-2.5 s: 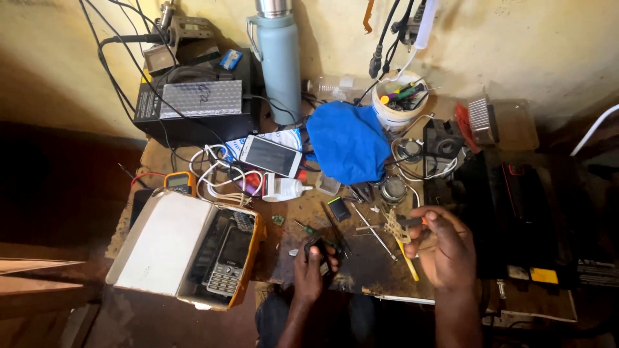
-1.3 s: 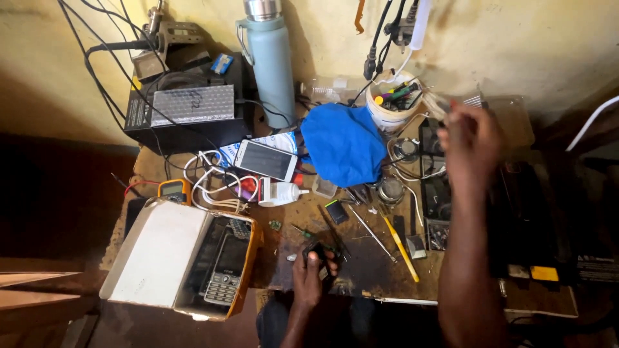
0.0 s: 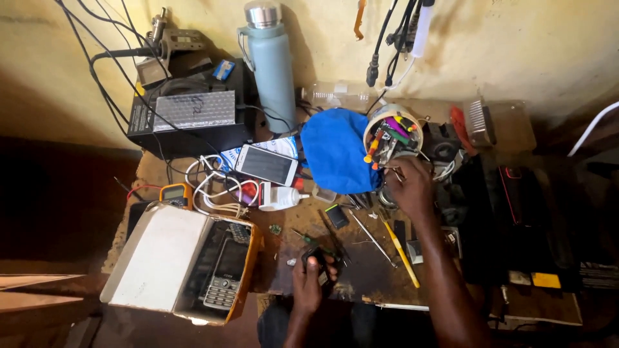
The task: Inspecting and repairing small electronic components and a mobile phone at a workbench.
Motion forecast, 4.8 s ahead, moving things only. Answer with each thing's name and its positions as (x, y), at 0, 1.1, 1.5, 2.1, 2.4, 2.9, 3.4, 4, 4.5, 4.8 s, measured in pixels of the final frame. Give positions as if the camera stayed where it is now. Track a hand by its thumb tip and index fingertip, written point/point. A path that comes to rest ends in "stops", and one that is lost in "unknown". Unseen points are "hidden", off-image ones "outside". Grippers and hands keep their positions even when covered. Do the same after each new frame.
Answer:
blue cloth: (339, 150) (339, 150) (339, 150) (339, 150) (339, 150) (339, 145) (395, 78) (534, 62) (442, 102) (435, 106)
white plastic tub of tools: (394, 135) (395, 133) (399, 132) (401, 133) (400, 121) (392, 111) stops
right hand: (390, 172)/(389, 165) (390, 163)/(398, 156) (407, 161)/(402, 148) (410, 164)/(400, 149) (406, 150)/(400, 129) (346, 191)/(336, 154) (447, 79)/(442, 72) (530, 107)/(557, 68) (468, 123)/(461, 107) (426, 111)/(415, 103)

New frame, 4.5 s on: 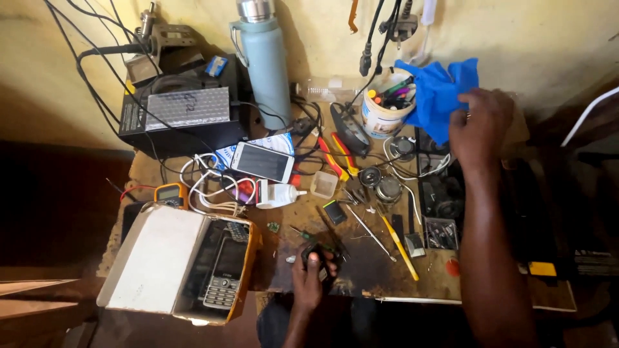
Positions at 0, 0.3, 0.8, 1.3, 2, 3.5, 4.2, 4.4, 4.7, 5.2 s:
blue cloth: (443, 95) (454, 120) stops
white plastic tub of tools: (388, 106) (388, 106) (386, 108) (391, 120) (393, 124) (391, 121) (395, 107) (393, 102) (391, 107) (391, 125)
right hand: (465, 116)/(458, 100) (423, 105)/(411, 97) (415, 107)/(404, 84) (414, 139)/(411, 114) (402, 147)/(404, 126) (388, 145)/(428, 105) (430, 124)/(436, 119) (389, 116)/(384, 95) (385, 137)/(384, 108) (376, 156)/(373, 144)

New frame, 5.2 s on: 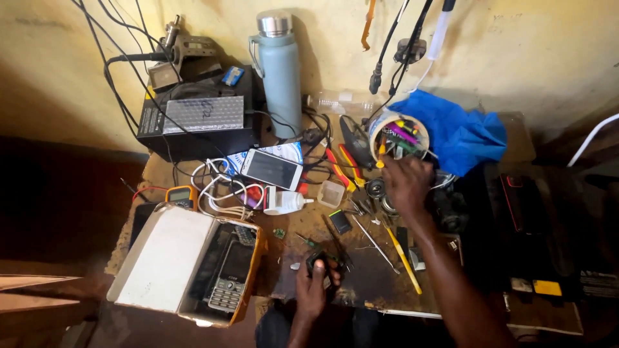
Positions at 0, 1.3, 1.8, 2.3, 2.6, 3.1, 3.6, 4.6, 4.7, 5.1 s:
white plastic tub of tools: (399, 138) (398, 126) (401, 122) (392, 120) stops
small black keypad phone without back cover: (320, 269) (320, 270) (320, 267) (319, 269) (319, 268) (319, 270) (316, 278) outside outside outside
dark pry knife with orange end: hidden hidden hidden (412, 102) (420, 171) (412, 222) (358, 274) outside outside outside
left hand: (319, 261)/(326, 257) (321, 260)/(331, 260) (322, 260)/(331, 260) (320, 261)/(330, 260) (320, 261)/(329, 260) (318, 262)/(329, 262) (293, 267)/(330, 265) outside outside outside
right hand: (383, 168)/(381, 156) (388, 130)/(387, 128) (394, 135)/(389, 114) (422, 95)/(422, 93) (445, 163)/(436, 162) (436, 203)/(423, 209) (372, 276)/(374, 265) outside outside outside

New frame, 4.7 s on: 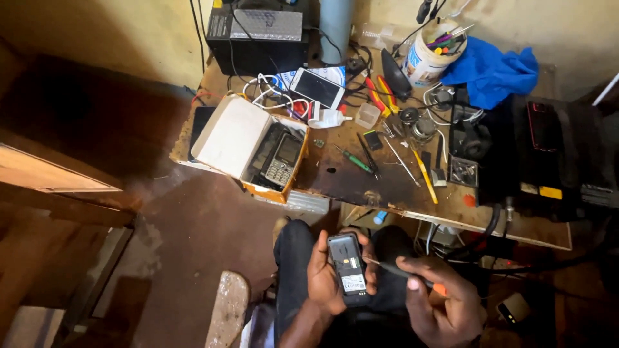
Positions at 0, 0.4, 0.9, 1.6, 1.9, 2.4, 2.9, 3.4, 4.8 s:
small black keypad phone without back cover: (348, 268) (354, 274) (357, 280) (353, 271) (356, 265) (341, 261) (355, 269) (343, 253) (331, 246)
dark pry knife with orange end: (404, 275) (408, 292) (416, 297) (407, 270) (414, 193) (397, 160) stops
left hand: (325, 233)/(365, 242) (330, 238)/(372, 252) (333, 244)/(375, 256) (327, 236)/(367, 244) (326, 236)/(362, 235) (324, 227)/(353, 239) (340, 239)/(375, 260) (328, 228)/(354, 257) (313, 224)/(342, 222)
right hand: (414, 280)/(407, 264) (423, 299)/(416, 283) (431, 301)/(414, 294) (418, 284)/(421, 273) (410, 196)/(409, 194) (376, 214)/(371, 207) (363, 273)/(361, 237) (346, 258)/(347, 222) (361, 155)/(365, 157)

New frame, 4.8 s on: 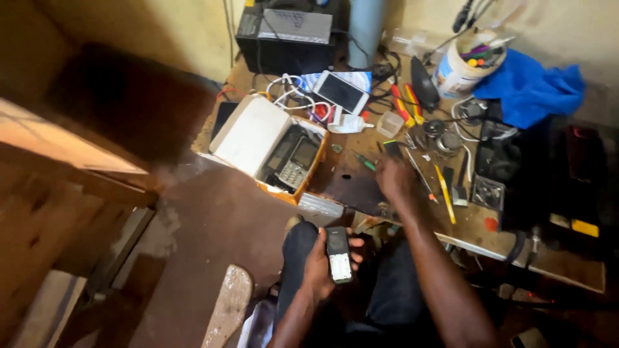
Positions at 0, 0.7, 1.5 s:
small black keypad phone without back cover: (339, 254) (342, 250) (359, 227)
left hand: (323, 230)/(353, 232) (325, 227)/(354, 229) (345, 203)/(371, 209)
right hand: (379, 165)/(384, 167) (405, 184)/(400, 180) (423, 178)/(423, 167)

